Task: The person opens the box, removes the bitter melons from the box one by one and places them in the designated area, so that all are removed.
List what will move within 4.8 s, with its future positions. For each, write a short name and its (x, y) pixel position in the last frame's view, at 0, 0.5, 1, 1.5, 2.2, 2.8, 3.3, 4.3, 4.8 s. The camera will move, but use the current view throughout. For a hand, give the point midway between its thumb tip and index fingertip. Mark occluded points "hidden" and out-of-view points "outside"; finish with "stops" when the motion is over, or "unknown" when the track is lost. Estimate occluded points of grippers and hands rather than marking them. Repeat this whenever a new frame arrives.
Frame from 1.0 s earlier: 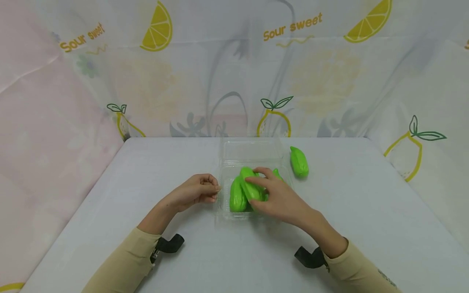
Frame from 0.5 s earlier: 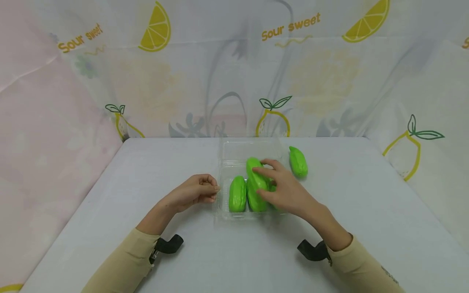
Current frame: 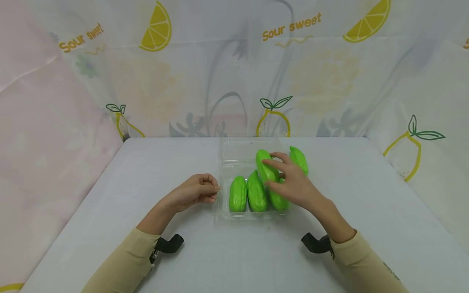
green bitter melon: (267, 167) (279, 158) (291, 153) (303, 149) (315, 153) (317, 160) stops
right hand: (260, 172) (274, 163) (286, 157) (300, 152) (311, 154) (313, 161) (310, 163) (311, 162) (311, 156)

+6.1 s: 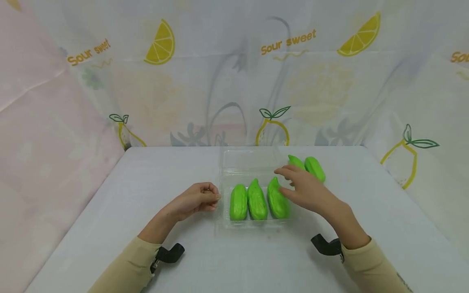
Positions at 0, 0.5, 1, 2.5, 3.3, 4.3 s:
green bitter melon: (277, 199) (276, 201) (272, 199) (269, 194) (277, 180) (294, 167)
right hand: (274, 182) (267, 195) (264, 203) (264, 197) (271, 185) (289, 170)

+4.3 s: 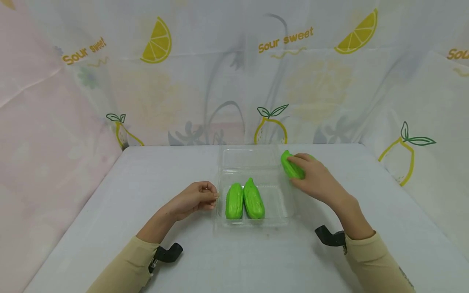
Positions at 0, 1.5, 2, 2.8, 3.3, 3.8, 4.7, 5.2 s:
green bitter melon: (292, 165) (325, 158) (328, 163) (328, 167) stops
right hand: (287, 168) (321, 159) (325, 164) (325, 165) (327, 163) (316, 154) (280, 168) (261, 181)

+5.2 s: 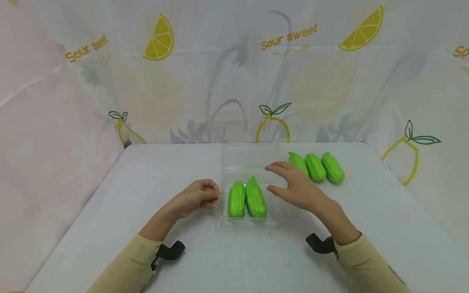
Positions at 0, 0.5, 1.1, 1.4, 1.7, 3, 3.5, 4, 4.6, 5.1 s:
green bitter melon: (256, 198) (256, 198) (255, 198) (255, 198) (255, 196) (263, 190) (273, 181) (291, 167) (309, 157) (329, 151)
right hand: (263, 179) (250, 193) (246, 200) (245, 201) (246, 200) (260, 192) (271, 182) (289, 168) (307, 157) (327, 152)

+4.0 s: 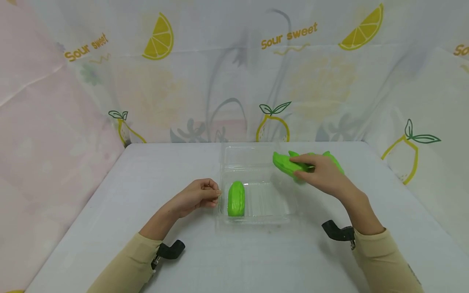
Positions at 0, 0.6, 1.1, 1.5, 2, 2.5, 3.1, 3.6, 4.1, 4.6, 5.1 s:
green bitter melon: (290, 166) (308, 156) (328, 150) (341, 152) (348, 159) (347, 164) stops
right hand: (289, 167) (307, 156) (327, 151) (338, 152) (346, 161) (346, 164) (346, 164) (344, 159) (330, 153) (310, 155) (293, 159)

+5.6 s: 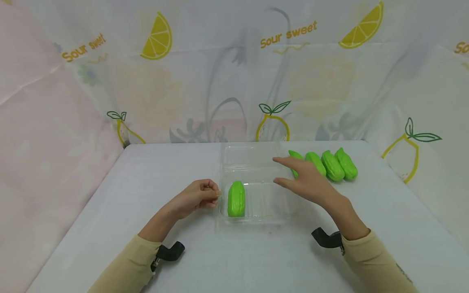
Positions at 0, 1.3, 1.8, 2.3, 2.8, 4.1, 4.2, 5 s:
green bitter melon: (236, 199) (236, 199) (235, 200) (237, 198) (241, 195) (257, 182) (261, 179) (289, 162)
right hand: (270, 171) (235, 195) (229, 203) (230, 203) (234, 201) (253, 184) (257, 182) (285, 162)

